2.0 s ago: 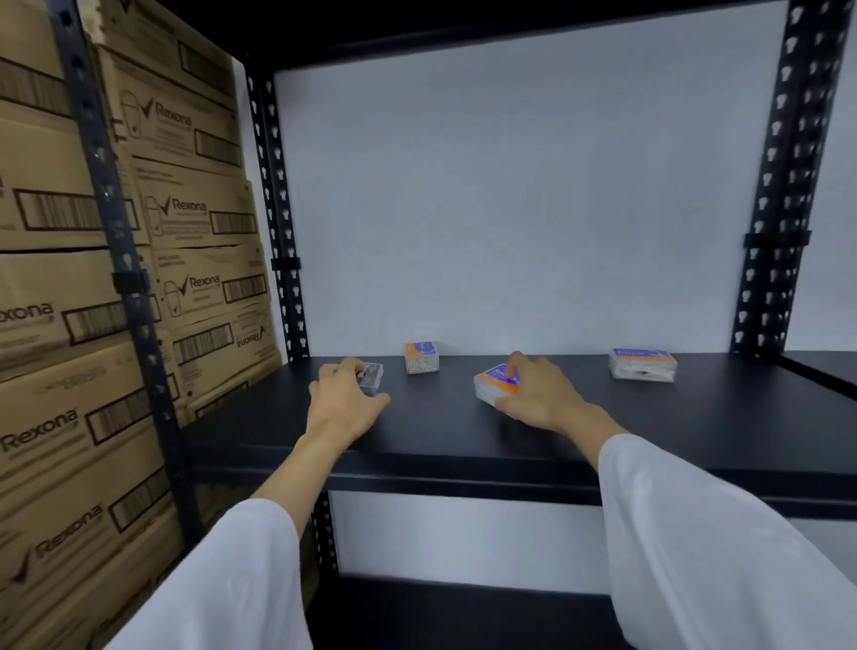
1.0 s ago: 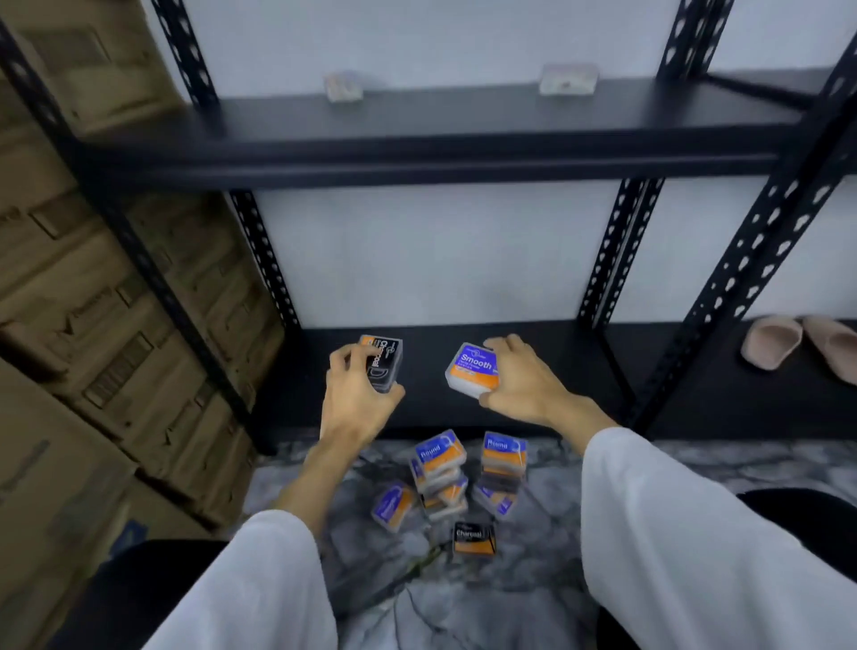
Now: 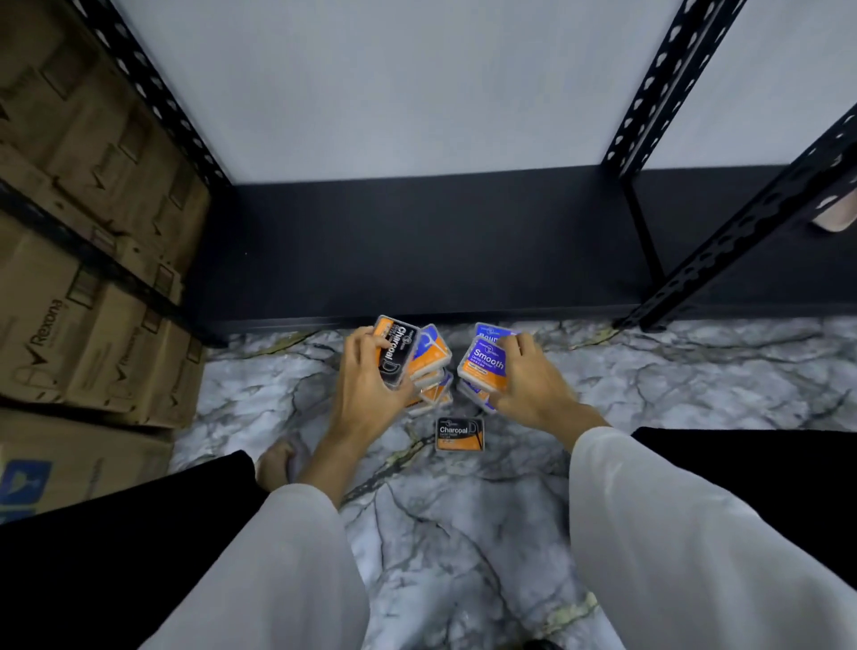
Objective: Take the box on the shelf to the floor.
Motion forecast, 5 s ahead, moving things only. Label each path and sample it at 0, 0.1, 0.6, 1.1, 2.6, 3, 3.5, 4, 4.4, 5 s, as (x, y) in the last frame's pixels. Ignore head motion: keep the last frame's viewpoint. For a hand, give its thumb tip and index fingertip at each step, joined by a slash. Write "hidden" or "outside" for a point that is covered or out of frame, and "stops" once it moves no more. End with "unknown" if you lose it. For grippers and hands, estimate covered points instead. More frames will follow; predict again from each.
black and orange Charcoal box: (394, 348) (364, 360) (360, 397) (367, 396) hidden hidden hidden hidden (358, 399) (358, 399)
purple and orange Smooth box: (486, 365) (479, 381) (460, 416) (457, 417) hidden hidden hidden hidden (463, 422) (463, 422)
blue and orange Round box: outside outside outside outside outside outside outside hidden outside (416, 321)
blue and orange Round box: outside outside outside outside outside outside outside outside outside (526, 328)
left hand: (408, 380)/(382, 346) (385, 388)/(355, 357) (377, 419)/(356, 393) (379, 409)/(360, 382) outside outside outside unknown
right hand: (484, 394)/(497, 345) (484, 411)/(491, 361) (460, 439)/(466, 392) (459, 434)/(461, 398) outside outside outside outside outside (511, 351)/(533, 301)

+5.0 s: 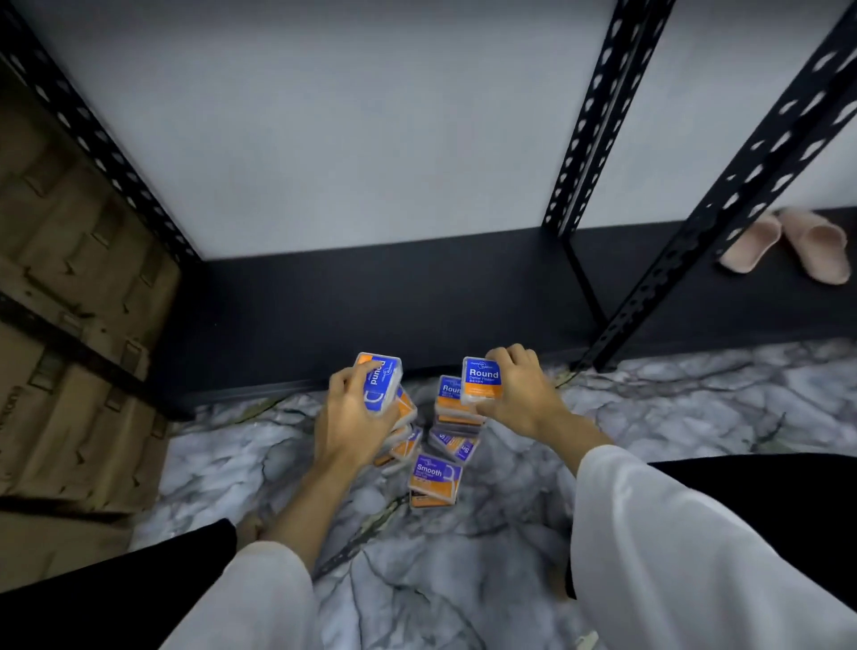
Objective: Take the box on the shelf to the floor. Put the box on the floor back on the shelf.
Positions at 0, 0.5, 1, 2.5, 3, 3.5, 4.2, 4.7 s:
blue and orange Round box: (379, 381) (379, 397) (380, 395) (378, 407) (378, 409) (299, 212) outside outside
blue and orange Round box: (482, 379) (457, 381) (455, 382) (459, 384) (464, 382) (488, 204) outside outside
left hand: (394, 400)/(373, 360) (398, 416)/(370, 379) (394, 411)/(367, 374) (366, 426)/(392, 369) (377, 431)/(377, 373) (335, 260)/(283, 168) outside outside
right hand: (469, 403)/(485, 354) (451, 400)/(460, 354) (454, 399)/(460, 351) (464, 405)/(473, 355) (468, 402)/(478, 357) (487, 250)/(506, 167) outside outside

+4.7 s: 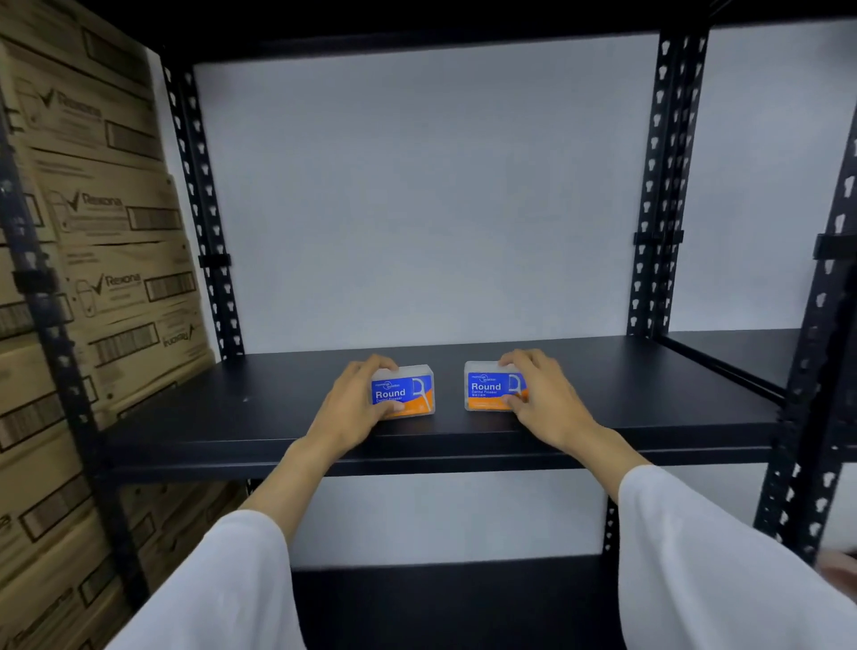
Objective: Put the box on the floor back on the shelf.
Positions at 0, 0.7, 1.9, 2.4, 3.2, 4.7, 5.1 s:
blue and orange Round box: (403, 391) (543, 357) (554, 344) stops
blue and orange Round box: (494, 386) (596, 348) stops
blue and orange Round box: outside outside outside outside outside (553, 372) (554, 364)
blue and orange Round box: outside outside outside outside outside (625, 365) (613, 361)
left hand: (403, 405)/(394, 371) (543, 362)/(540, 337) (489, 590)/(494, 579) outside outside (563, 396)/(553, 345) (560, 385)/(556, 340)
right hand: (506, 394)/(503, 362) (613, 348)/(606, 326) (573, 586)/(558, 564) outside outside (618, 391)/(631, 338) (617, 375)/(617, 334)

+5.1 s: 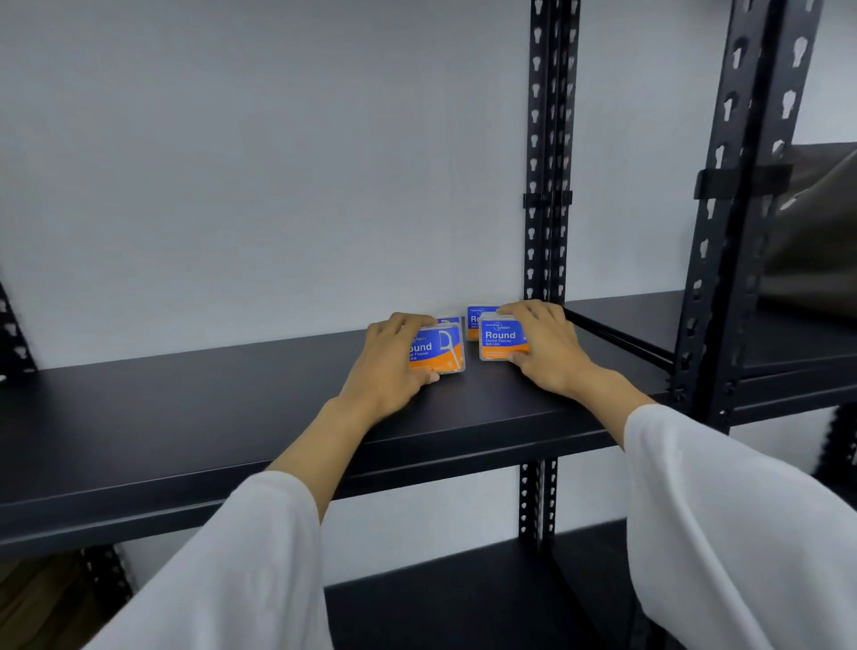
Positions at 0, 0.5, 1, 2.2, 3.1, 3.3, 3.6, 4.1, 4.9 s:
black and orange Charcoal box: hidden hidden outside outside outside outside (278, 611) (222, 387) (266, 363)
left hand: (439, 373)/(432, 318) (441, 361)/(431, 319) (377, 504)/(387, 481) outside outside outside outside/(39, 615) outside (67, 440)/(58, 379)
right hand: (505, 353)/(503, 306) (510, 348)/(514, 310) (488, 476)/(473, 466) outside outside outside outside/(290, 538) (211, 433)/(229, 349) (295, 373)/(265, 337)

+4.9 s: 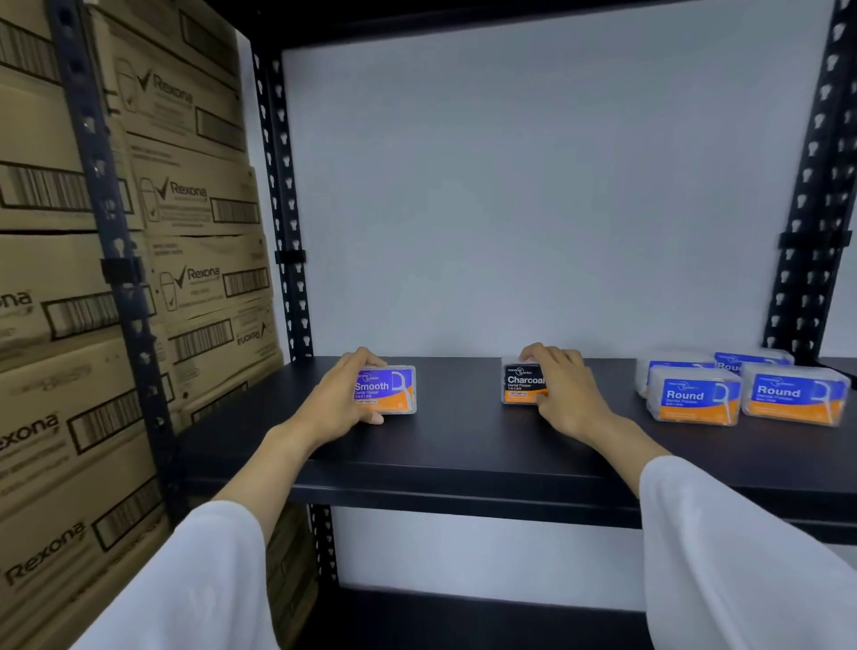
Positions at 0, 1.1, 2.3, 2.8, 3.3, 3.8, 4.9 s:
purple and orange Smooth box: outside outside outside outside outside outside (551, 401)
black and orange Charcoal box: outside outside outside outside outside outside (389, 393)
left hand: (383, 420)/(383, 372) (390, 381)/(394, 365) outside outside outside outside (403, 422)/(379, 357)
right hand: (548, 395)/(524, 358) (558, 405)/(542, 376) outside outside outside outside (544, 436)/(547, 370)

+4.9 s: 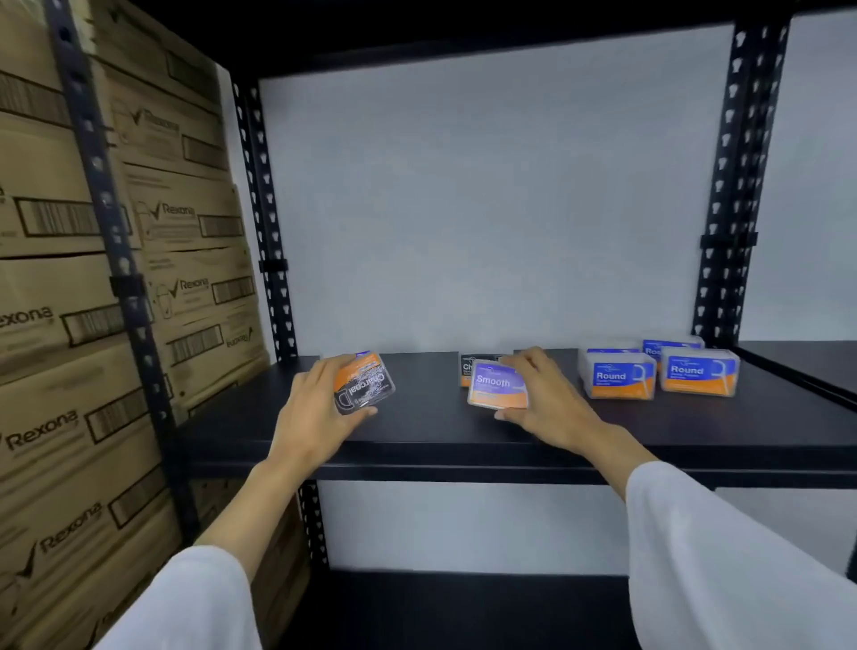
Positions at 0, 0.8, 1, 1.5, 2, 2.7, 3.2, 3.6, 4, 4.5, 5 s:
purple and orange Smooth box: (498, 385) (362, 375) stops
black and orange Charcoal box: (362, 383) (262, 392) (306, 383) (474, 371) (522, 387) (499, 382) stops
left hand: (374, 407)/(352, 353) (275, 417)/(257, 365) (325, 405)/(304, 356) (423, 382)/(408, 357) (469, 402)/(470, 371) (470, 388)/(473, 363) (500, 576)/(504, 557) outside outside outside outside
right hand: (491, 413)/(495, 359) (377, 382)/(368, 350) (383, 364)/(380, 354) (463, 358)/(474, 349) (526, 395)/(528, 356) (530, 394)/(537, 361) (586, 560)/(574, 548) outside outside outside outside

